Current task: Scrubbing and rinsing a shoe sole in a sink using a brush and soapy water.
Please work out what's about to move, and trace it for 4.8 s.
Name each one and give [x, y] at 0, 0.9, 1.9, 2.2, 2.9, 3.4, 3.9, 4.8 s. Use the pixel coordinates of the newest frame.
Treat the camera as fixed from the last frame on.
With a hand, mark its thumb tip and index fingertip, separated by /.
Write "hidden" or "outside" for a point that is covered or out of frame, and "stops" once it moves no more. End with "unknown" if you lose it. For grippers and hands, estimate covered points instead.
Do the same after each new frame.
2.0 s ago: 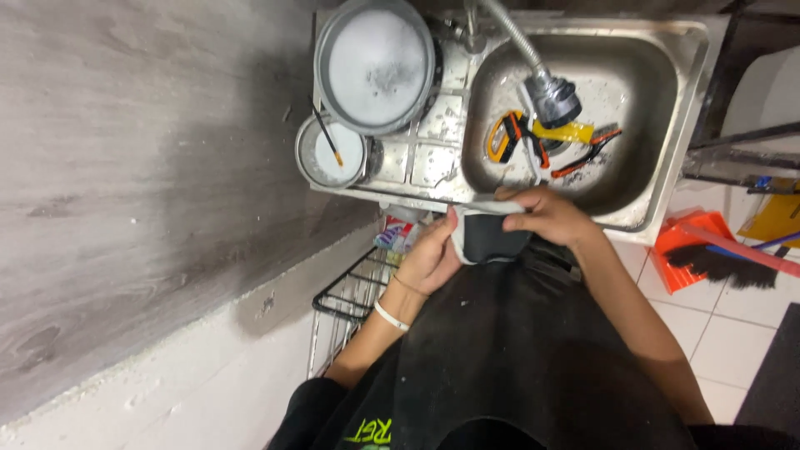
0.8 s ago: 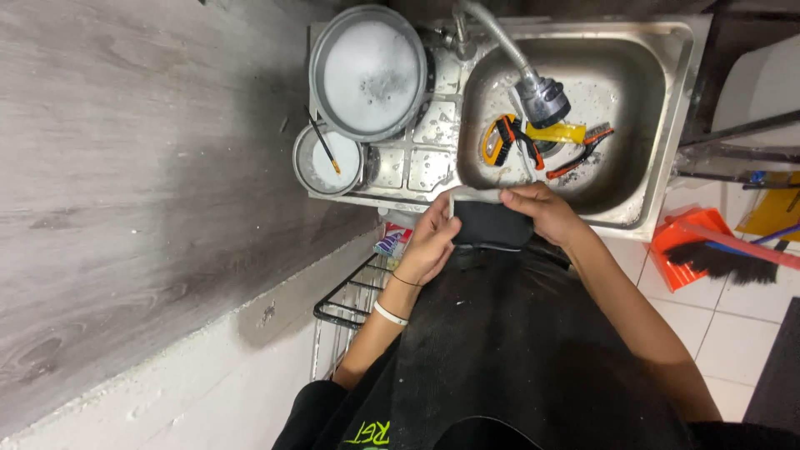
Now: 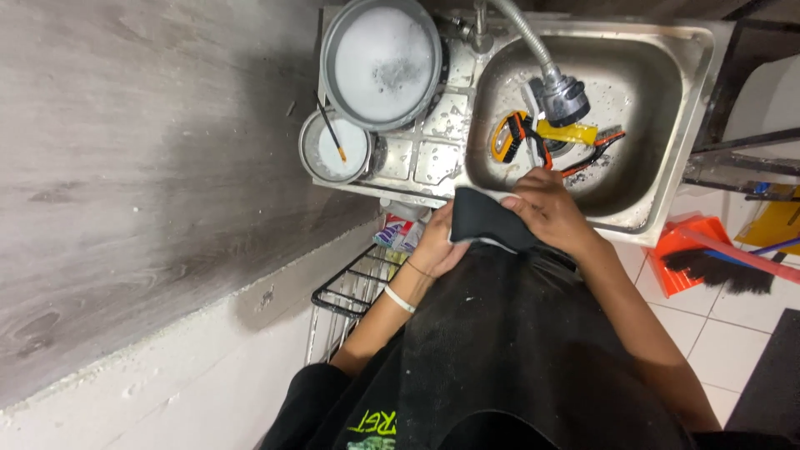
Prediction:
black shoe insole: [488, 221] [484, 212] [507, 195] [509, 185] [501, 207] [509, 201] [518, 203] [495, 169]
left hand: [463, 204]/[478, 199] [468, 194]/[482, 199] [463, 176]/[477, 189] [471, 179]/[469, 164] [472, 211]/[483, 195] [475, 182]/[481, 169] [478, 185]/[487, 192] [460, 176]/[455, 161]
right hand: [505, 198]/[518, 214] [481, 218]/[502, 206] [507, 193]/[522, 192] [508, 186]/[528, 191] [508, 204]/[517, 204] [515, 216]/[525, 217] [529, 207]/[530, 192] [508, 173]/[519, 177]

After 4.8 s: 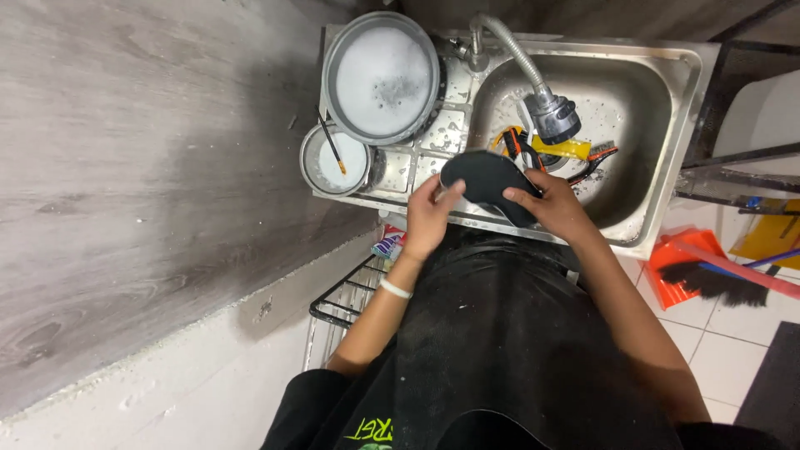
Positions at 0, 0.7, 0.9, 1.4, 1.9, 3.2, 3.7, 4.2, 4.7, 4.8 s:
black shoe insole: [490, 184] [443, 170] [427, 167] [407, 159] [404, 172] [425, 162] [394, 168] [397, 174] [386, 185] [388, 182]
white long-handled brush: [525, 131] [525, 131] [525, 131] [525, 131] [525, 131] [534, 121] [528, 131] [525, 161] [408, 102] [411, 111]
left hand: [456, 190]/[451, 176] [434, 170]/[432, 151] [407, 171]/[412, 151] [402, 172]/[402, 152] [544, 103]/[558, 100] [443, 180]/[440, 157] [407, 200]/[382, 162] [406, 200]/[395, 168] [403, 202]/[386, 178] [402, 200]/[387, 178]
right hand: [503, 188]/[513, 192] [483, 101]/[480, 99] [453, 72]/[444, 55] [436, 79]/[436, 82] [522, 108]/[551, 76] [523, 122]/[523, 118] [520, 160]/[547, 144] [531, 173]/[539, 180] [375, 100]/[379, 75] [365, 107]/[377, 90]

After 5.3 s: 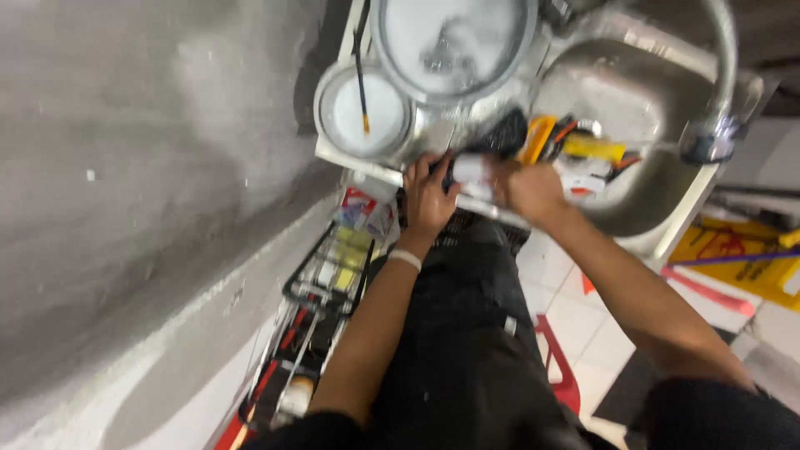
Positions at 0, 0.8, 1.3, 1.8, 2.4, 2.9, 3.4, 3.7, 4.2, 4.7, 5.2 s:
white long-handled brush: [519, 177] [579, 111] [564, 117] [550, 141] [558, 160] [536, 160] [510, 188] [541, 167] [559, 146] [543, 163] [519, 179]
left hand: [460, 183]/[451, 150] [462, 178]/[450, 150] [464, 179]/[449, 152] [462, 178]/[449, 152] [462, 186]/[450, 158] [459, 182]/[450, 153] [457, 186]/[448, 158] [458, 188]/[448, 155] [455, 199]/[447, 170] [458, 185]/[451, 154] [461, 187]/[452, 159]
right hand: [490, 186]/[506, 177] [528, 114]/[537, 89] [533, 121]/[536, 97] [526, 143]/[531, 119] [534, 151]/[549, 134] [513, 153]/[526, 155] [482, 187]/[494, 175] [517, 170]/[530, 173] [524, 129]/[548, 117] [514, 166]/[532, 170] [498, 193]/[506, 183]

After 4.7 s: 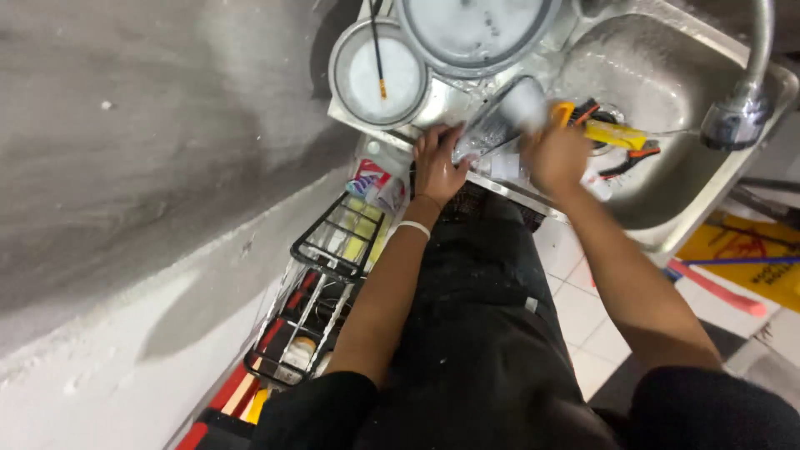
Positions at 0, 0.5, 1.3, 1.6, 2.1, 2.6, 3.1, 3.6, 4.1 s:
black shoe insole: [490, 125] [496, 123] [496, 137] [497, 163] [486, 149] [477, 123] stops
white long-handled brush: [558, 141] [532, 157] [593, 155] [616, 187] [521, 34] [551, 132] [543, 139] [520, 151] [536, 135]
left hand: [468, 158]/[463, 125] [470, 160]/[464, 130] [510, 176]/[477, 170] [473, 166]/[513, 141] [480, 173]/[476, 144] [472, 159]/[440, 123] [469, 159]/[440, 122] [465, 162]/[437, 126] [468, 157]/[430, 117]
right hand: [527, 142]/[545, 148] [508, 169]/[517, 160] [573, 143]/[591, 139] [611, 187]/[625, 173] [493, 36]/outside [517, 106]/[543, 127] [535, 127]/[543, 123] [494, 147]/[507, 149] [522, 131]/[529, 134]

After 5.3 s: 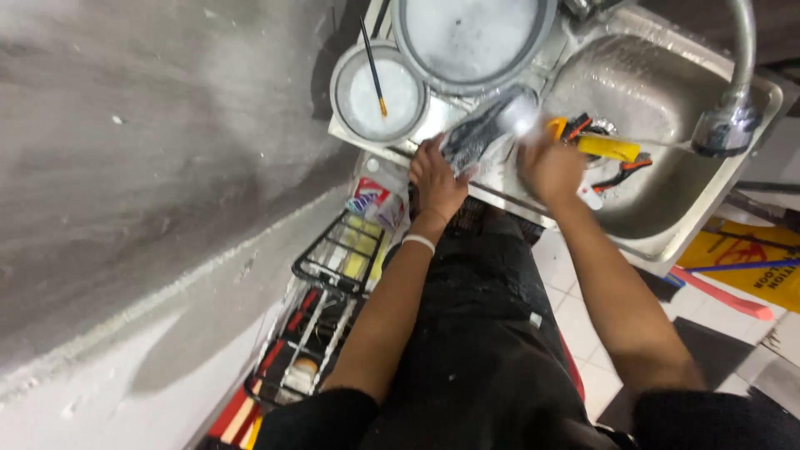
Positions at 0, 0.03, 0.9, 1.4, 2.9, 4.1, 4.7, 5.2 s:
black shoe insole: [481, 131] [481, 132] [495, 137] [665, 180] [705, 168] [692, 172] [696, 203] [659, 199]
white long-handled brush: [552, 155] [559, 143] [597, 167] [730, 163] [743, 181] [713, 203] [721, 230] [687, 223]
flexible faucet spout with spray head: [726, 130] [726, 130] [726, 130] [726, 130] [726, 130] [726, 130] [694, 138] [561, 118]
left hand: [468, 170]/[443, 135] [470, 170]/[443, 137] [468, 174]/[451, 159] [651, 140]/[658, 123] [695, 153]/[689, 141] [541, 134]/[563, 141] [745, 126]/[729, 136] [517, 145]/[514, 141]
right hand: [528, 145]/[541, 151] [523, 148]/[535, 154] [586, 158]/[607, 155] [701, 170]/[689, 170] [740, 164]/[712, 173] [752, 174]/[721, 177] [748, 202]/[725, 208] [711, 201]/[687, 193]

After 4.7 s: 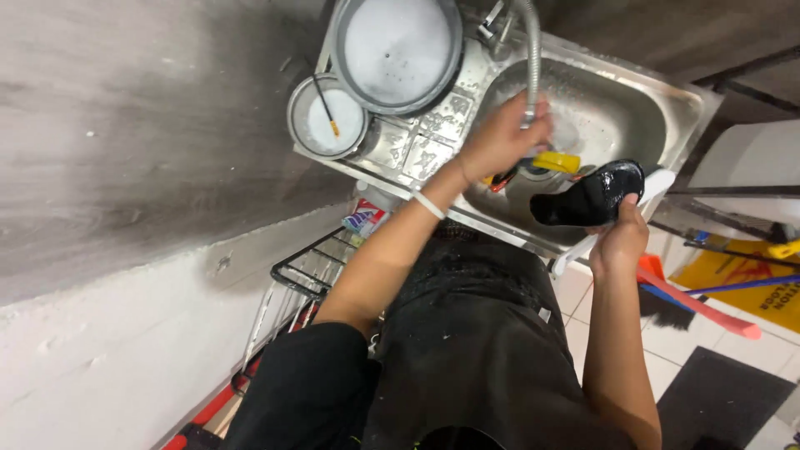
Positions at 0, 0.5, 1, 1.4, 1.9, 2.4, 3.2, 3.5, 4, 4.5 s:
black shoe insole: [590, 196] [561, 195] [585, 209] [588, 205] [601, 205] [593, 210] [605, 214] [592, 211] [601, 216] [611, 214]
white long-handled brush: [614, 220] [586, 215] [609, 230] [611, 224] [626, 227] [616, 231] [628, 238] [615, 234] [623, 239] [633, 238]
flexible faucet spout with spray head: [531, 131] [442, 123] stops
left hand: [552, 118]/[547, 127] [397, 144]/[405, 143] [491, 141]/[479, 98] [406, 144]/[377, 125] [460, 140]/[463, 132] [431, 159]/[423, 117] [451, 90]/[447, 105] [468, 115]/[468, 108] [436, 144]/[406, 113] [453, 135]/[433, 110]
right hand: [634, 194]/[615, 200] [600, 193]/[587, 188] [626, 212]/[613, 215] [627, 206]/[613, 207] [640, 209]/[633, 201] [633, 213]/[621, 230] [644, 220]/[631, 225] [631, 215]/[613, 233] [639, 218]/[623, 238] [650, 223]/[633, 236]

